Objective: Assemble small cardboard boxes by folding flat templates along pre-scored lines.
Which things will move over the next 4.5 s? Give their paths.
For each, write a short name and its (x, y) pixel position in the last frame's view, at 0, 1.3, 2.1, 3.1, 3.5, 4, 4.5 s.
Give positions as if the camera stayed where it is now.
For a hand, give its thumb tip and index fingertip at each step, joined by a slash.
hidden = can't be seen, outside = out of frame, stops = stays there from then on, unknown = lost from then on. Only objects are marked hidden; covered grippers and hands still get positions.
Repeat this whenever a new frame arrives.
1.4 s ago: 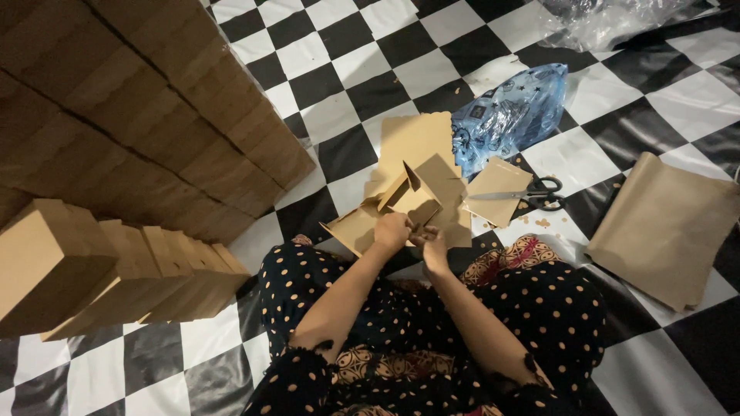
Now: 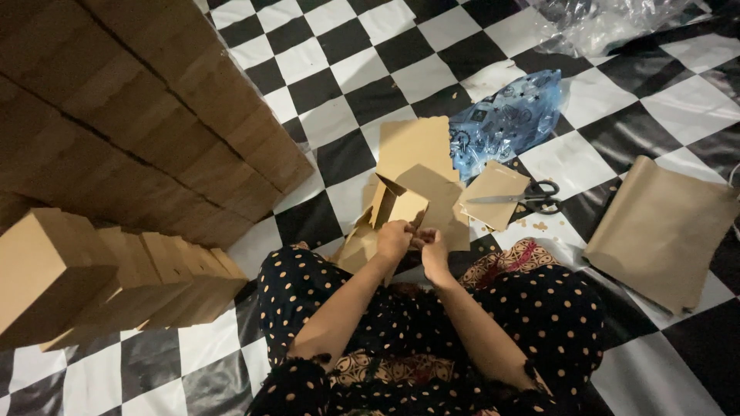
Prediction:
small brown cardboard box: (385, 220) (399, 209) (368, 204) (399, 205) (373, 218) (376, 223) (383, 224)
left hand: (411, 234)/(411, 228) (390, 244)/(390, 247) (357, 228)/(357, 227) (394, 260)/(397, 260) (384, 264)/(379, 228) (400, 231)/(392, 234) (401, 244)/(401, 236)
right hand: (409, 236)/(421, 230) (430, 228)/(423, 219) (410, 247)/(401, 244) (422, 240)/(414, 215) (416, 239)/(419, 226) (414, 246)/(435, 228) (415, 245)/(428, 228)

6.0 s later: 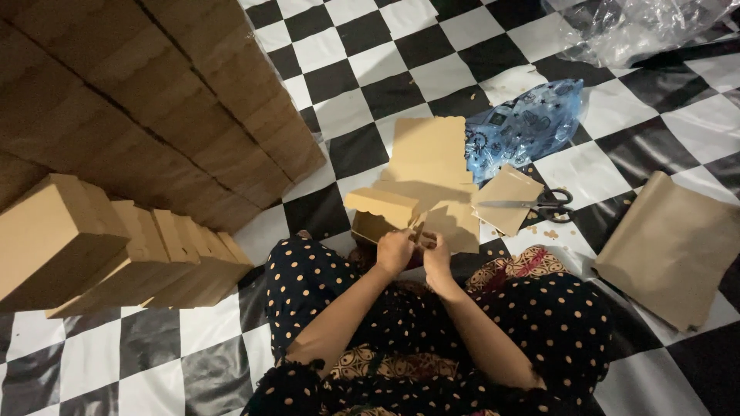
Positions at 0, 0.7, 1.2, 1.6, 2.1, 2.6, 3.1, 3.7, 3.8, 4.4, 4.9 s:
small brown cardboard box: (385, 220) (381, 219) (382, 225) (383, 224) (390, 225) (386, 221) (386, 225) (388, 219) (388, 224) (383, 238) (385, 230)
left hand: (410, 243)/(413, 241) (408, 241)/(411, 233) (413, 239)/(408, 238) (398, 227)/(401, 224) (408, 234)/(407, 234) (415, 248)/(407, 250) (423, 243)/(404, 233) (413, 232)/(412, 226) (414, 235)/(411, 230) (415, 240)/(406, 224) (418, 238)/(412, 236)
right hand: (414, 242)/(423, 233) (419, 248)/(426, 232) (420, 245)/(424, 232) (417, 240)/(422, 229) (416, 244)/(426, 227) (428, 243)/(435, 225) (423, 239)/(436, 227) (428, 241)/(436, 227) (427, 241)/(435, 229) stops

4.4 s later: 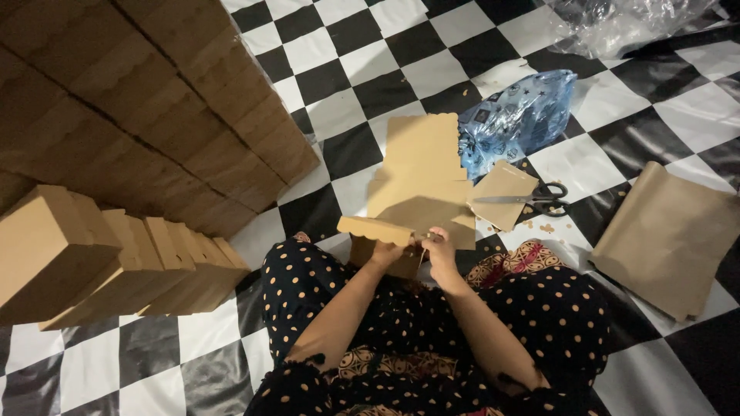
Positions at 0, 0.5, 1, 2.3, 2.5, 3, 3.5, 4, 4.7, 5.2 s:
small brown cardboard box: (380, 240) (382, 232) (382, 231) (379, 229) (379, 228) (376, 225) (379, 220) (381, 229) stops
left hand: (413, 241)/(404, 225) (416, 239)/(410, 237) (413, 238)/(408, 235) (422, 242)/(408, 229) (417, 239)/(411, 234) (405, 244)/(401, 240) (414, 229)/(406, 228) (414, 210)/(409, 212) (413, 216)/(407, 219) (417, 225)/(414, 223)
right hand: (420, 240)/(430, 228) (419, 244)/(427, 229) (420, 239)/(424, 230) (412, 242)/(419, 233) (412, 243)/(421, 233) (420, 242)/(421, 234) (421, 241)/(425, 220) (421, 233)/(428, 213) (415, 225)/(419, 222) (420, 225)/(425, 222)

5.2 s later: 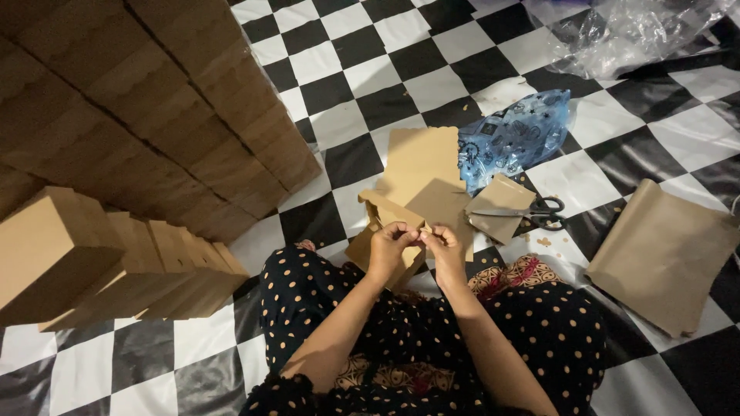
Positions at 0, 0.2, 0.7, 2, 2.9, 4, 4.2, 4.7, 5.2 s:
small brown cardboard box: (386, 235) (387, 235) (383, 235) (382, 231) (381, 232) (407, 256) (404, 206) (385, 209) (378, 218)
left hand: (418, 233)/(415, 231) (421, 236)/(414, 232) (413, 234)/(410, 234) (417, 238)/(413, 239) (413, 241)/(408, 243) (375, 236)/(370, 234) (371, 239)/(367, 231) (405, 251)/(404, 253) (404, 253)/(400, 249)
right hand: (421, 233)/(426, 230) (419, 233)/(424, 230) (415, 236)/(419, 232) (423, 238)/(429, 225) (407, 246)/(417, 227) (449, 234)/(452, 226) (442, 231)/(449, 226) (421, 252)/(420, 247) (412, 247)/(422, 254)

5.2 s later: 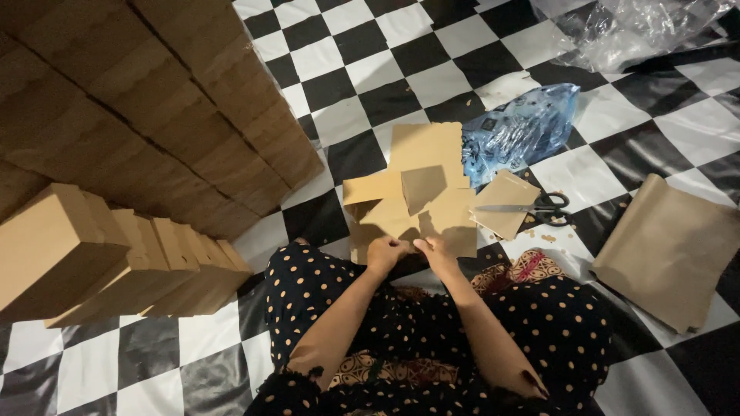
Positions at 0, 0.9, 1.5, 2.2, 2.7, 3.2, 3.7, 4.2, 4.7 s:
right hand: (414, 242)/(425, 250) (418, 253)/(425, 234) (417, 255)/(426, 237) (418, 253)/(424, 241) (417, 254)/(420, 242) (416, 257)/(419, 242) (415, 253)/(417, 241) (417, 249)/(420, 239) (419, 248)/(414, 242)

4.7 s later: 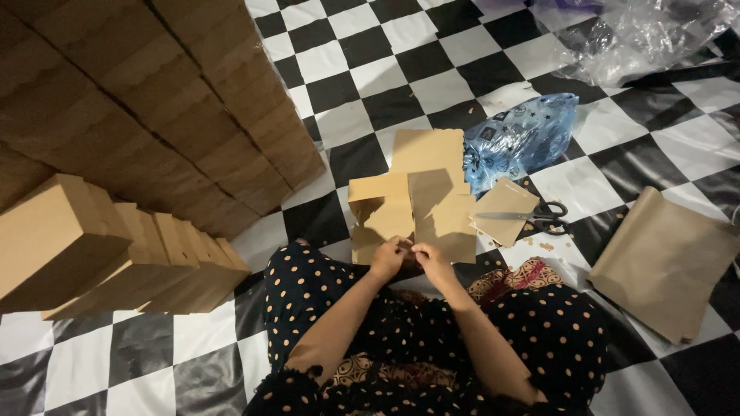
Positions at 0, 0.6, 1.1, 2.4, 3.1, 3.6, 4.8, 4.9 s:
small brown cardboard box: (382, 216) (380, 213) (411, 202) (406, 213) (373, 185) (377, 188) (365, 204) (369, 204)
left hand: (406, 249)/(411, 242) (400, 240)/(406, 230) (373, 189)/(354, 165) (390, 236)/(390, 228) (392, 229)/(390, 198) (391, 236)/(393, 209) (373, 252)/(394, 214) (379, 255)/(398, 221)
right hand: (418, 253)/(413, 248) (414, 248)/(407, 243) (426, 208)/(429, 203) (456, 156)/(465, 138) (398, 227)/(398, 211) (400, 220)/(400, 218) (400, 213)/(397, 194) (401, 214)/(397, 196)

